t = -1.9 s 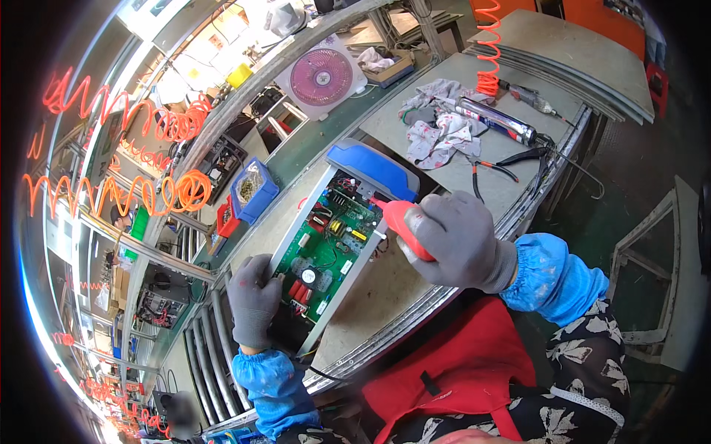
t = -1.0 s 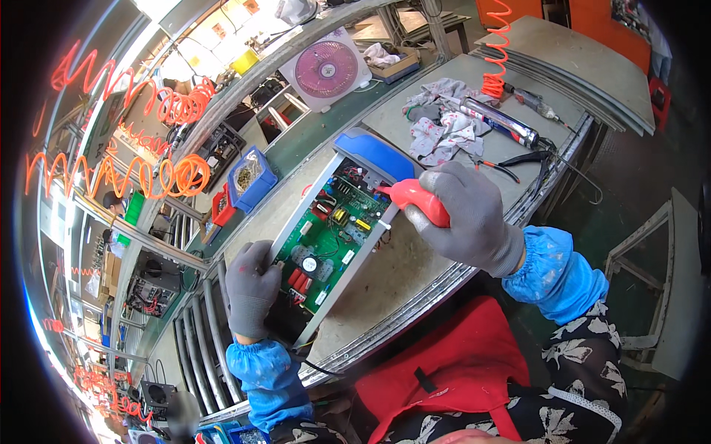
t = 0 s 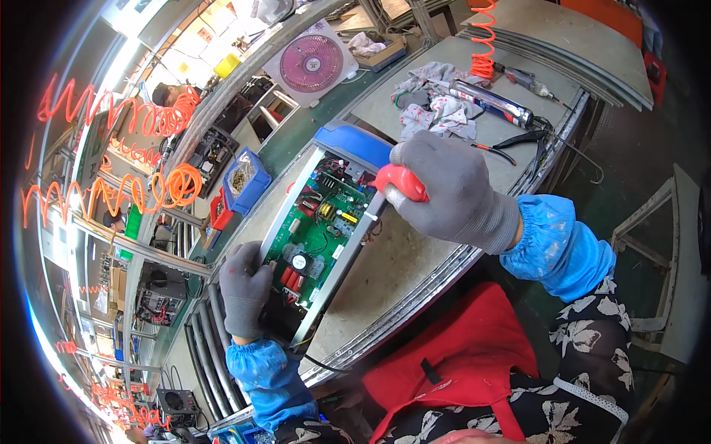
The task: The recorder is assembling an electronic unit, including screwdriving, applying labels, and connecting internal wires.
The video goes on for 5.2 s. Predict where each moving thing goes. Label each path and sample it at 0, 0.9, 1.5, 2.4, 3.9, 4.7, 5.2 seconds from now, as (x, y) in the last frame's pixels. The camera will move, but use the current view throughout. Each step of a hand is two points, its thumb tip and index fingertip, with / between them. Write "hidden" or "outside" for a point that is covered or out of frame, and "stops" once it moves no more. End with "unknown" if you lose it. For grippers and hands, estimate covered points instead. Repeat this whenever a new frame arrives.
red squeeze bottle with nozzle: (400, 182) (400, 196) (405, 189) (412, 179) (354, 171) (314, 177) (305, 178)
open electronic unit with blue end panel: (320, 231) (322, 226) (329, 223) (329, 223) (310, 226) (302, 229) (302, 230)
left hand: (268, 266)/(261, 249) (272, 262)/(265, 245) (276, 259)/(270, 241) (276, 258)/(271, 242) (303, 227)/(292, 231) (314, 222)/(302, 224) unknown
right hand: (396, 186)/(399, 161) (405, 203)/(405, 176) (405, 193)/(410, 176) (415, 183)/(417, 158) (364, 173)/(362, 144) (321, 176)/(301, 170) (308, 177)/(294, 169)

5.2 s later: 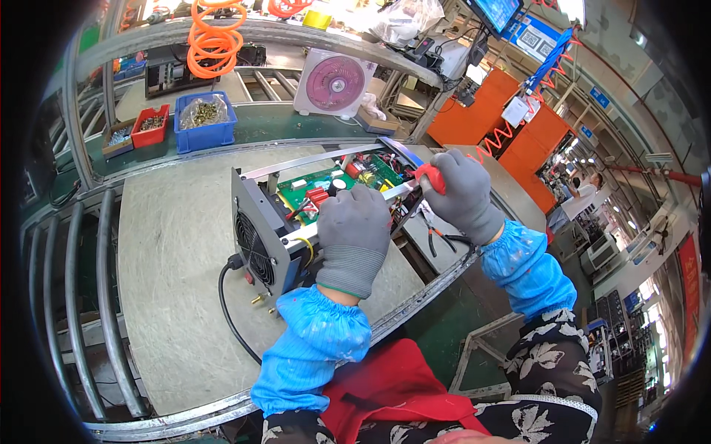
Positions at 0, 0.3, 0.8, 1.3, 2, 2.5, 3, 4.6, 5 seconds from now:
red squeeze bottle with nozzle: (430, 176) (425, 167) (438, 176) (447, 249) (421, 262) (412, 251) (414, 251) (411, 257) (418, 274)
right hand: (425, 177)/(434, 165) (423, 167)/(426, 154) (436, 175)/(442, 162) (476, 253)/(458, 246) (430, 264)/(423, 276) (421, 252)/(419, 266) (424, 251)/(419, 265) (421, 257)/(417, 272) (430, 276)/(423, 285)

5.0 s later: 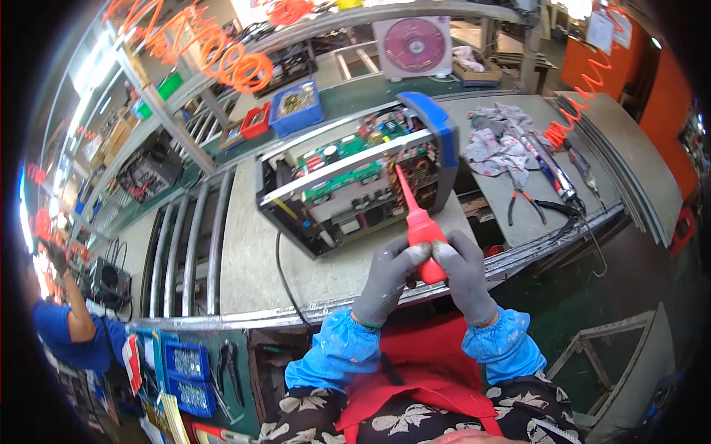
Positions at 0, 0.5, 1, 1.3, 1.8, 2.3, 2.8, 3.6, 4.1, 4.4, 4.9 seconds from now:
red squeeze bottle with nozzle: (425, 240) (362, 284) (362, 289) (389, 280) (408, 262) (412, 260) (415, 258) (422, 251) (418, 241) stops
left hand: (422, 244)/(430, 246) (357, 290)/(372, 288) (356, 294)/(368, 295) (384, 281)/(392, 291) (401, 261)/(409, 274) (405, 257)/(412, 271) (409, 254)/(416, 268) (416, 246)/(422, 261) (413, 231)/(422, 237) stops
right hand: (438, 244)/(437, 255) (371, 287)/(380, 293) (371, 294)/(377, 301) (396, 283)/(400, 293) (419, 263)/(417, 274) (420, 257)/(421, 271) (424, 254)/(423, 268) (431, 246)/(428, 257) (426, 230)/(423, 243) (425, 229)/(423, 239) (426, 227)/(426, 237)

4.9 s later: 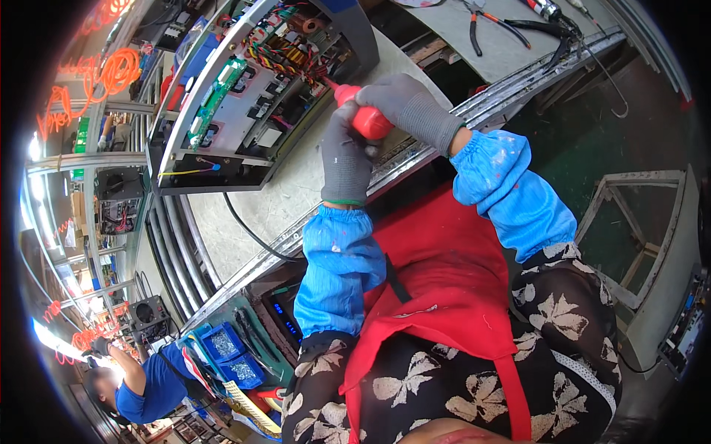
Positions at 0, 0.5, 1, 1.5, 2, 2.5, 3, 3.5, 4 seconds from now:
red squeeze bottle with nozzle: (361, 111) (357, 110) (369, 118) (396, 114) (357, 48) (328, 25) (323, 26) (316, 27) (314, 31)
open electronic unit with blue end panel: (251, 87) (251, 87) (251, 87) (257, 82) (241, 76) stops
left hand: (344, 104)/(361, 102) (342, 102)/(358, 101) (367, 128)/(380, 128) (197, 97)/(183, 88) (177, 66)/(174, 66) (171, 69)/(171, 72) (169, 71)/(170, 78) (167, 81)/(168, 90) (165, 79)/(169, 88)
right hand: (359, 95)/(372, 105) (353, 100)/(366, 104) (369, 126)/(380, 126) (399, 129)/(403, 116) (360, 58)/(366, 29) (334, 24)/(341, 14) (330, 26)/(332, 16) (320, 25)/(322, 15) (319, 32)/(317, 20)

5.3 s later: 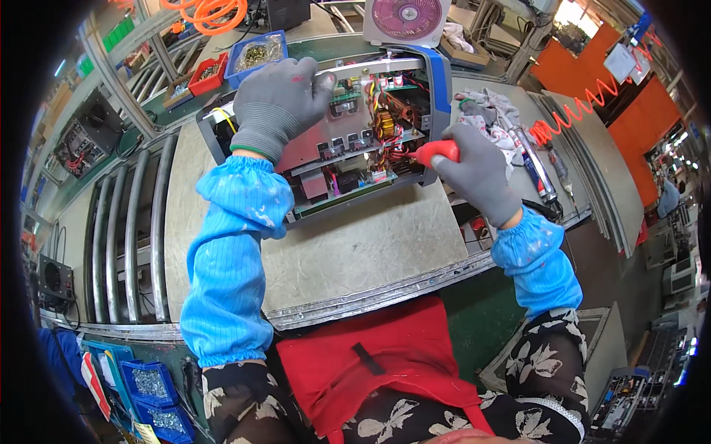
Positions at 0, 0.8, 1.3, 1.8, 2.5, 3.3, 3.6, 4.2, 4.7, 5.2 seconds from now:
red squeeze bottle with nozzle: (438, 153) (420, 148) (424, 155) (438, 177) (405, 175) (398, 175) (398, 173) (402, 171) stops
right hand: (439, 155)/(447, 141) (422, 144)/(430, 133) (425, 154)/(433, 145) (438, 184)/(451, 162) (405, 182)/(416, 162) (402, 189)/(407, 169) (401, 186)/(406, 168) (402, 180)/(410, 159) stops

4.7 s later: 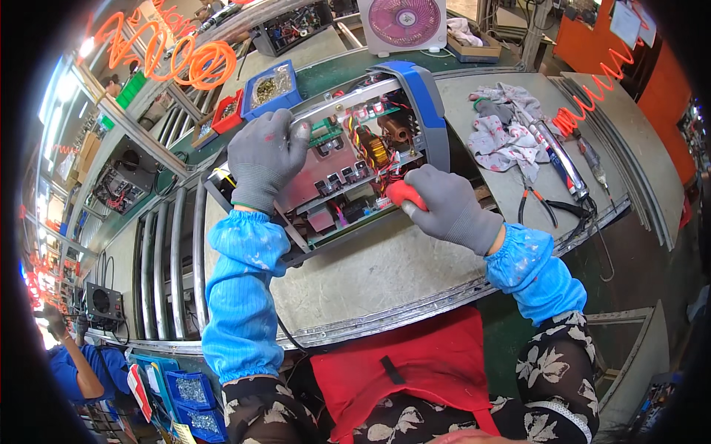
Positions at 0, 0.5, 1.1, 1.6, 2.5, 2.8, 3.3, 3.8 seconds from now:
red squeeze bottle with nozzle: (405, 194) (405, 192) (421, 207) (373, 200) (342, 183) (336, 180) (333, 187) (347, 185)
left hand: (305, 123)/(287, 129) (303, 119)/(287, 125) (307, 124)/(290, 127) (322, 121)/(304, 123) (321, 115)/(306, 116) (311, 110)/(307, 111) (304, 115)/(306, 116) (309, 118)/(307, 120)
right hand: (409, 204)/(412, 183) (407, 200)/(413, 183) (427, 218)/(428, 196) (374, 205)/(377, 179) (340, 183)/(345, 161) (334, 171)/(340, 156) (335, 180)/(337, 166) (348, 178)/(353, 161)

